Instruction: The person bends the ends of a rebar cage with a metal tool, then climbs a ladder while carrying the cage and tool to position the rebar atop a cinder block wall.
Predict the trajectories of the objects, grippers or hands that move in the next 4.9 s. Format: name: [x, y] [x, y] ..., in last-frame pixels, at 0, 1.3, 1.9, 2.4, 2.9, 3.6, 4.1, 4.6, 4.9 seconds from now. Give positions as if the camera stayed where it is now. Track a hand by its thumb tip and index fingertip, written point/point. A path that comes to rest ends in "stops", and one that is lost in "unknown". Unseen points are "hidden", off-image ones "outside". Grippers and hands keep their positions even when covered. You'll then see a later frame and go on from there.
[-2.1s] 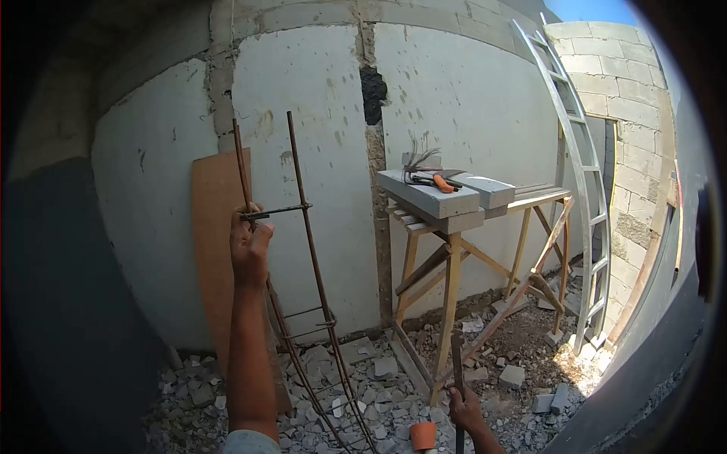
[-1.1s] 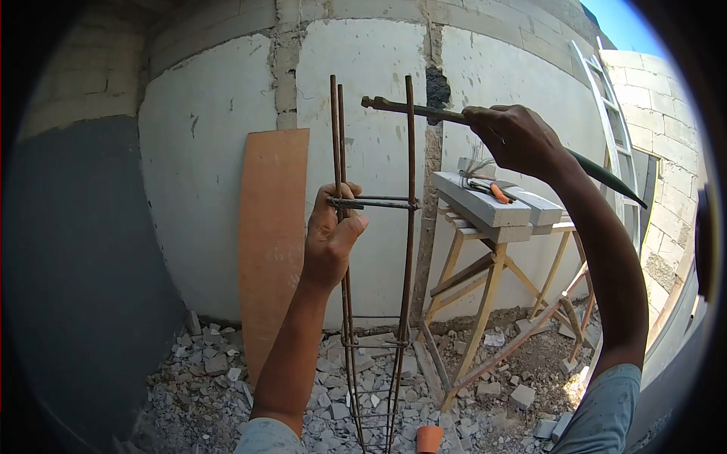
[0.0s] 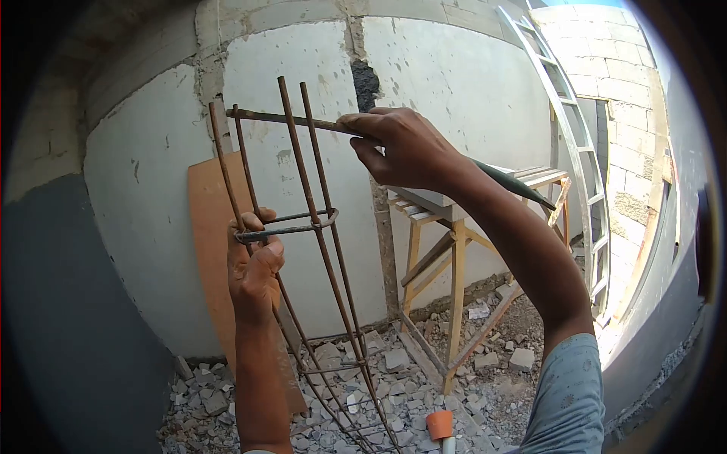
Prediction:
rusty rebar cage: [312, 301] [263, 322] [269, 326] [277, 320] [268, 325] [288, 329] [272, 327] [274, 327] [268, 339]
metal rebar bender with teal handle: [403, 141] [325, 167] [297, 238] [295, 246] [281, 248] [273, 265] [255, 263] [301, 231] [286, 248]
left hand: [272, 248]/[260, 225] [206, 149]/[237, 131] [215, 149]/[242, 159] [202, 148]/[234, 159] [193, 146]/[229, 168] [235, 134]/[249, 172] [209, 150]/[227, 172] [207, 155]/[234, 158] [208, 161]/[228, 175]
right hand: [361, 142]/[344, 125] [435, 207]/[425, 198] [362, 316]/[358, 300] [346, 277]/[320, 282] [298, 242]/[263, 267] [285, 283]/[248, 293] [271, 268]/[251, 284] [319, 235]/[307, 250] [302, 258]/[294, 279]

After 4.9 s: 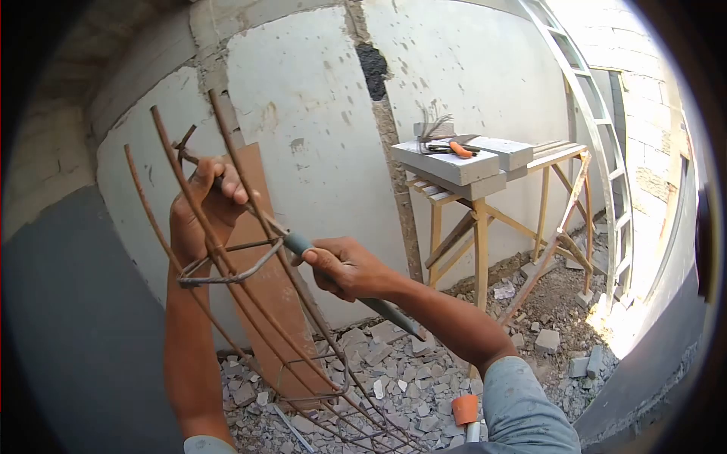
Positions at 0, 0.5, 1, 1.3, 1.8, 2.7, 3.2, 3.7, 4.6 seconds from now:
rusty rebar cage: [273, 335] [286, 334] [289, 316] [297, 318] [291, 317] [291, 316] [290, 316] [291, 311] [271, 321]
metal rebar bender with teal handle: [290, 239] [275, 271] [306, 242] [352, 197] [388, 171] [362, 59] [332, 88] [332, 103] [344, 135]
left hand: [200, 159]/[220, 172] [229, 153]/[241, 174] [233, 164]/[263, 171] [222, 164]/[246, 156] [193, 175]/[227, 167] [198, 179]/[231, 175] [198, 178]/[226, 178] [199, 177]/[219, 168] [149, 152]/[211, 143]
right hand: [305, 249]/[301, 270] [299, 279]/[272, 295] [316, 254]/[310, 268] [358, 210]/[354, 217] [400, 197]/[402, 170] [392, 81]/[358, 37] [376, 106]/[332, 69] [370, 126]/[334, 80] [387, 159]/[380, 129]

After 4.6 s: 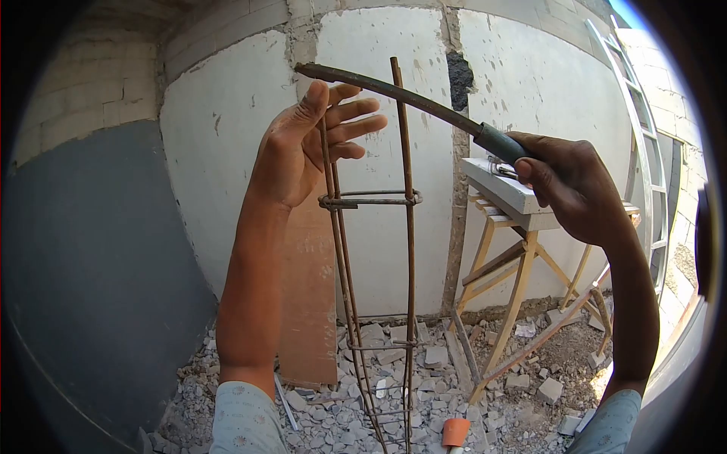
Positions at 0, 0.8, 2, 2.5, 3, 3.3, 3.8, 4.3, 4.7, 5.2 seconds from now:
rusty rebar cage: [377, 278] [379, 279] [391, 287] [392, 286] [364, 312] [403, 381] [326, 195] [373, 276] [382, 279] [389, 264]
metal rebar bender with teal handle: [483, 135] [452, 192] [375, 249] [437, 219] [442, 242] [439, 273] [410, 254] [411, 257] [406, 262] [408, 249]
left hand: [308, 79]/[362, 97] [351, 88]/[377, 102] [398, 124]/[408, 115] [369, 115]/[399, 122] [313, 122]/[338, 112] [277, 122]/[316, 126] [253, 160]/[278, 146] [314, 155]/[344, 187] [344, 151]/[360, 191] [366, 150]/[376, 183]
right hand: [517, 167]/[508, 141] [498, 254]/[483, 222] [388, 312]/[411, 270] [462, 282]/[465, 234] [455, 308]/[460, 258] [440, 332]/[438, 320] [430, 324]/[421, 306] [423, 320]/[431, 265] [406, 317]/[419, 272] [405, 297]/[416, 258]

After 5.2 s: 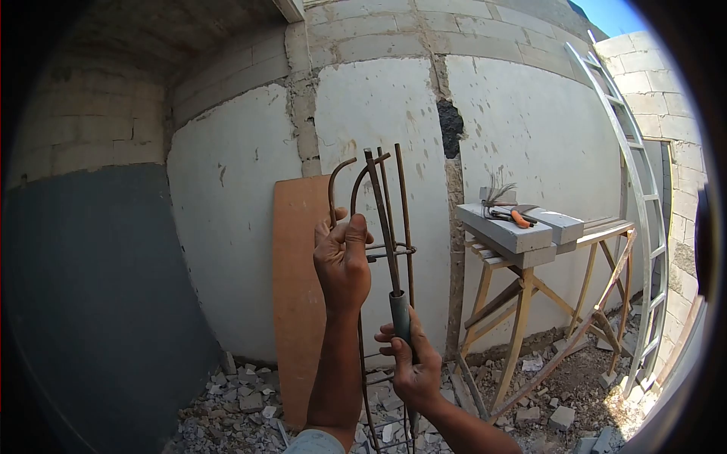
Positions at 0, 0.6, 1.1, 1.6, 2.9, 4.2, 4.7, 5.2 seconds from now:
rusty rebar cage: [381, 312] [367, 317] [388, 323] [393, 365] [441, 324] [544, 283] [614, 242] [637, 278]
metal rebar bender with teal handle: [399, 299] [512, 366] outside outside outside outside outside [593, 443]
left hand: [358, 217]/[368, 244] [331, 225]/[324, 210] [369, 212]/[358, 200] [365, 213]/[384, 216] [455, 206]/[446, 190] [564, 158]/[549, 151] [611, 185]/[603, 177] [646, 268]/[639, 249]
right hand: [398, 341]/[406, 306] [495, 378]/[495, 376] outside outside outside outside outside outside

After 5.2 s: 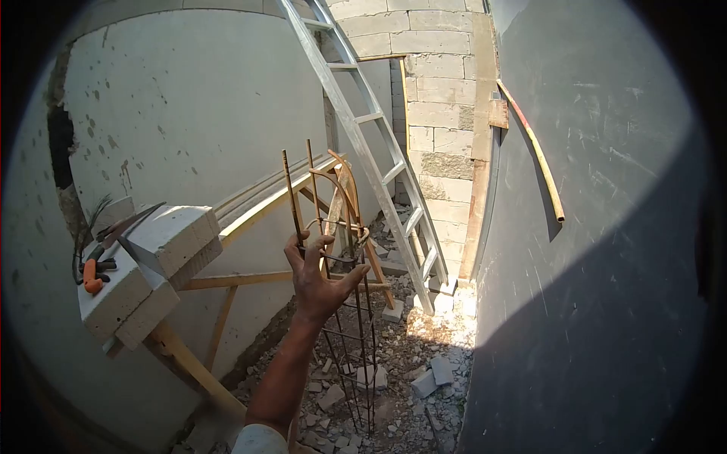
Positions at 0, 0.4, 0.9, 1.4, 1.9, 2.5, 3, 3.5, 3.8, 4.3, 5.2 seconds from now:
rusty rebar cage: [344, 301] [369, 290] [339, 294] [316, 291] [297, 284] [304, 279] [301, 276] [311, 274] [306, 242] [321, 269] [306, 292]
metal rebar bender with teal handle: [433, 434] [453, 370] [412, 255] [396, 210] [381, 233] [382, 264] [348, 273] [345, 280] [336, 277] [324, 282] [406, 233]
left hand: [363, 267]/[329, 236] [351, 214]/[352, 179] [313, 216]/[318, 202] [292, 221]/[284, 192] [281, 220]/[286, 201] [292, 223]/[290, 197] [288, 215]/[280, 196] [303, 214]/[289, 193] [302, 208]/[283, 192] [313, 206]/[291, 191] [280, 217]/[286, 195]
right hand: outside/[444, 452] [450, 383]/[450, 386] [430, 284]/[433, 248] [418, 237]/[413, 199] [391, 257]/[392, 230] [377, 279]/[391, 279] [344, 285]/[354, 283] [336, 290]/[344, 293] [329, 291]/[334, 291] [317, 289]/[317, 295] [414, 252]/[417, 240]

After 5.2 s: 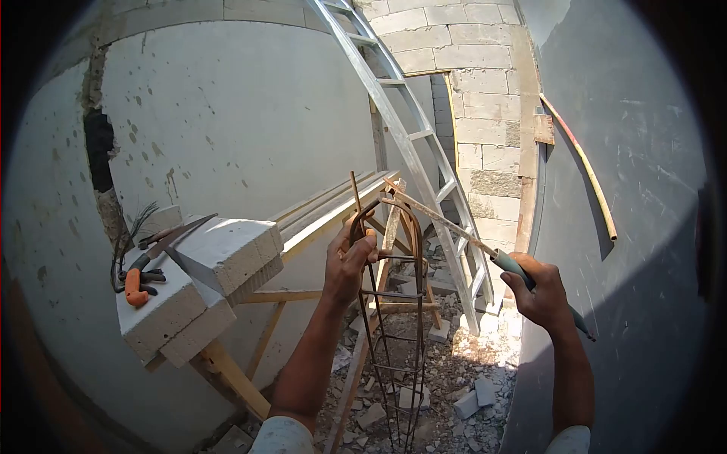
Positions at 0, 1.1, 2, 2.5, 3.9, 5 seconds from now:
rusty rebar cage: [395, 318] [382, 318] [378, 321] [368, 326] [341, 327] [355, 323]
metal rebar bender with teal handle: [498, 257] [470, 239] [473, 225] [464, 229] [377, 282] [370, 292]
left hand: [371, 238]/[373, 214] [366, 255]/[371, 230] [360, 261]/[365, 232] [353, 265]/[359, 235] [318, 285]/[347, 225] [325, 282]/[343, 222]
right hand: [506, 276]/[507, 264] [478, 259]/[485, 240] [485, 243]/[499, 249] [473, 250]/[484, 251] [393, 306]/[373, 303] [370, 307]/[363, 314]

